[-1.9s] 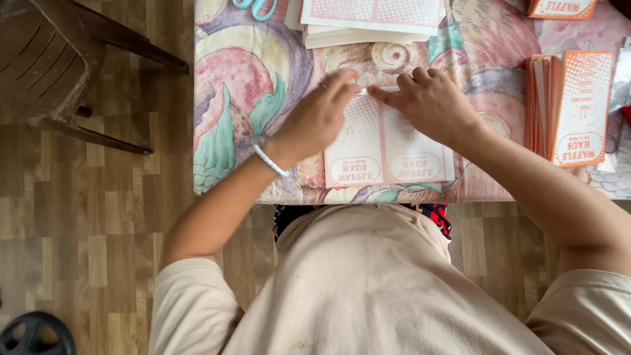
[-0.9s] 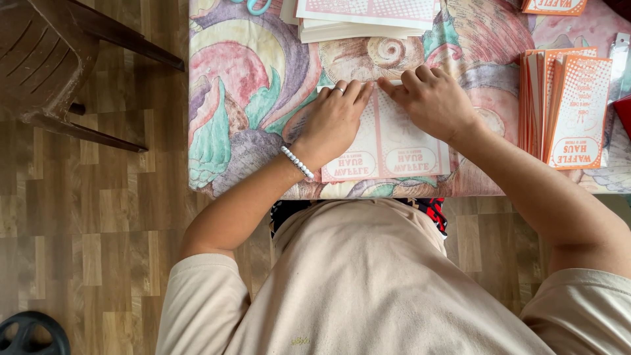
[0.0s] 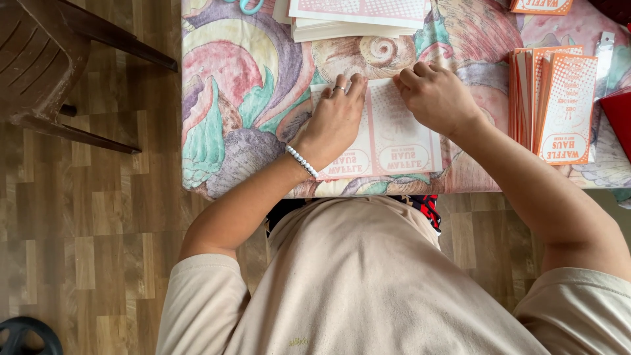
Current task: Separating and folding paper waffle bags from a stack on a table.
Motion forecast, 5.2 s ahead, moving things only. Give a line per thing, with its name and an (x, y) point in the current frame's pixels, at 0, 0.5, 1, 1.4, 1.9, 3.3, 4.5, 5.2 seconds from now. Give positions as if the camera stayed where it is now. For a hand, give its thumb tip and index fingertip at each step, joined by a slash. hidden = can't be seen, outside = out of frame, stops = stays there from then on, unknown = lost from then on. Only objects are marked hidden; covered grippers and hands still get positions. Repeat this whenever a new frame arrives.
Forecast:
orange and white paper waffle bag: (374, 128) (375, 128) (374, 128) (374, 127) (377, 125) (372, 132) (399, 85) (362, 154)
left hand: (353, 105)/(361, 80) (360, 100)/(368, 82) (359, 101)/(374, 79) (362, 100)/(387, 72) (380, 102)/(379, 98) (395, 76)/(407, 67) (317, 83)/(333, 109) (319, 108)/(310, 134)
right hand: (402, 84)/(403, 81) (410, 85)/(396, 77) (416, 78)/(415, 84) (426, 79)/(413, 75) (423, 80)/(414, 78) (482, 87)/(484, 56) (440, 96)/(492, 48) (331, 93)/(328, 72)

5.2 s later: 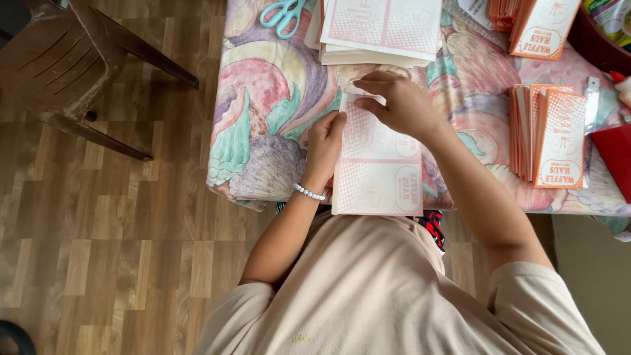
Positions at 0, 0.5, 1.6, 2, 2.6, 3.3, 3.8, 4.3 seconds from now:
orange and white paper waffle bag: (380, 158) (378, 160) (381, 158) (381, 162) (384, 167) (384, 176) (384, 181) (383, 183)
left hand: (343, 114)/(334, 136) (342, 107)/(345, 101) (331, 112)/(332, 103) (334, 118)/(335, 110) (337, 120)/(338, 113) (345, 131)/(348, 132) (350, 134)/(358, 113) (366, 146)/(367, 141)
right hand: (355, 101)/(354, 84) (358, 105)/(357, 85) (431, 107)/(436, 108) (434, 114)/(439, 114) (427, 127)/(436, 115) (457, 153)/(446, 97) (377, 141)/(374, 130) (377, 145)/(378, 142)

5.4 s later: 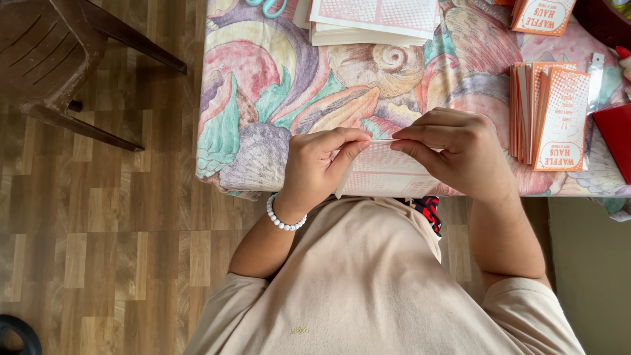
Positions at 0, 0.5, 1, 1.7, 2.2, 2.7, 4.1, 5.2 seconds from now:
orange and white paper waffle bag: (386, 170) (394, 183) (396, 176) (409, 169) (384, 137) (385, 138) (386, 137) (404, 130)
left hand: (365, 137)/(369, 137) (379, 158)/(380, 143) (375, 160)/(378, 149) (360, 157)/(361, 147) (341, 85)/(347, 77) (352, 98)/(361, 87) (355, 93)/(364, 81) (347, 131)/(349, 116)
right hand: (393, 139)/(395, 140) (401, 143)/(404, 150) (415, 153)/(421, 148) (464, 154)/(471, 149) (409, 83)/(408, 79) (404, 92)/(398, 90) (443, 94)/(428, 77) (450, 112)/(464, 85)

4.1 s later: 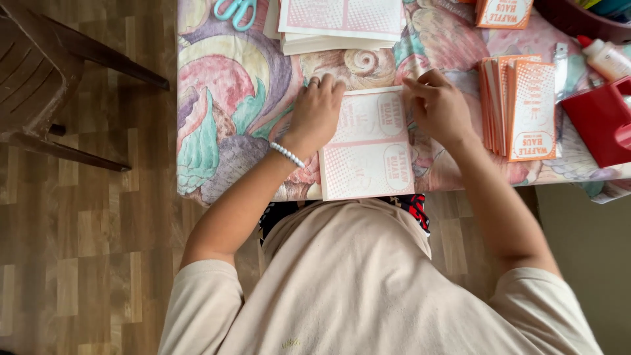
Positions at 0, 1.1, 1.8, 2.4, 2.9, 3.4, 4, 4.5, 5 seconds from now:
orange and white paper waffle bag: (367, 143) (380, 137) (369, 193) (393, 181) (395, 192) (358, 185) (380, 192) (359, 106) (369, 129)
left hand: (332, 102)/(340, 90) (325, 142)/(325, 127) (315, 151)/(323, 160) (358, 189)/(346, 139) (351, 175)/(350, 161) (332, 162)/(330, 137) (345, 165)/(337, 131) (313, 111)/(314, 104) (320, 144)/(320, 126)
right hand: (418, 97)/(402, 82) (422, 117)/(434, 90) (463, 179)/(447, 122) (391, 168)/(417, 95) (425, 157)/(436, 125) (399, 170)/(406, 166) (431, 151)/(452, 121) (322, 129)/(331, 121) (344, 154)/(346, 157)

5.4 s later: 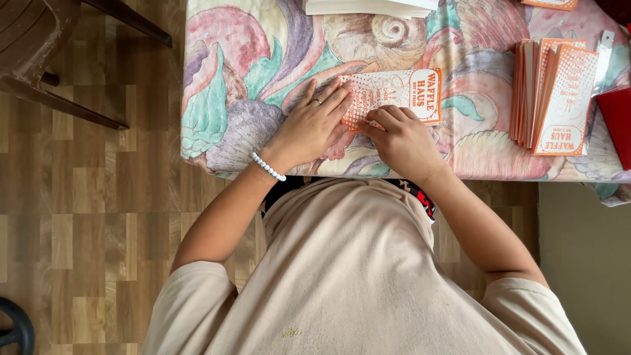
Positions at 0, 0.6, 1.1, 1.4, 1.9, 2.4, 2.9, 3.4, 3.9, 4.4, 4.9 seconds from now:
left hand: (349, 127)/(355, 96) (345, 130)/(353, 94) (345, 129)/(343, 92) (344, 129)/(343, 94) (330, 86)/(334, 62) (339, 74)/(343, 74) (342, 70)/(349, 66) (345, 69)/(347, 71) (356, 97)/(374, 65) (355, 130)/(368, 104) (350, 129)/(364, 95)
right hand: (368, 127)/(366, 128) (384, 126)/(383, 128) (387, 127)/(389, 131) (387, 125)/(388, 131) (385, 126)/(385, 127) (385, 127)/(385, 124) (390, 126)/(388, 131) (391, 125)/(388, 132) (386, 127)/(385, 124) (409, 125)/(407, 130) (409, 130)/(408, 132)

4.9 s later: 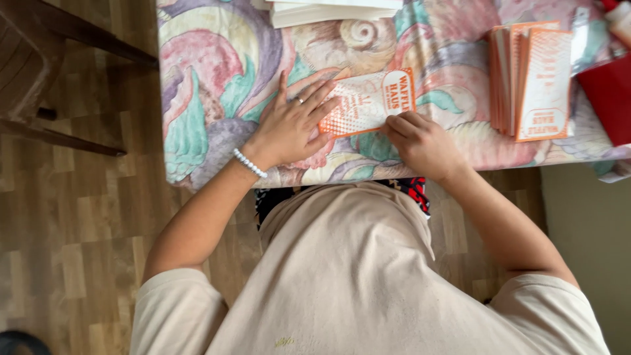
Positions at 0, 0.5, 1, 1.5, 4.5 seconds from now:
orange and white paper waffle bag: (365, 103) (362, 103) (365, 101) (361, 102) (559, 76)
left hand: (330, 136)/(340, 101) (330, 140)/(339, 103) (332, 133)/(339, 99) (333, 133)/(332, 91) (330, 22)/(325, 10)
right hand: (388, 131)/(388, 133) (349, 102)/(346, 82) (412, 86)/(413, 64) (385, 133)/(372, 127) outside

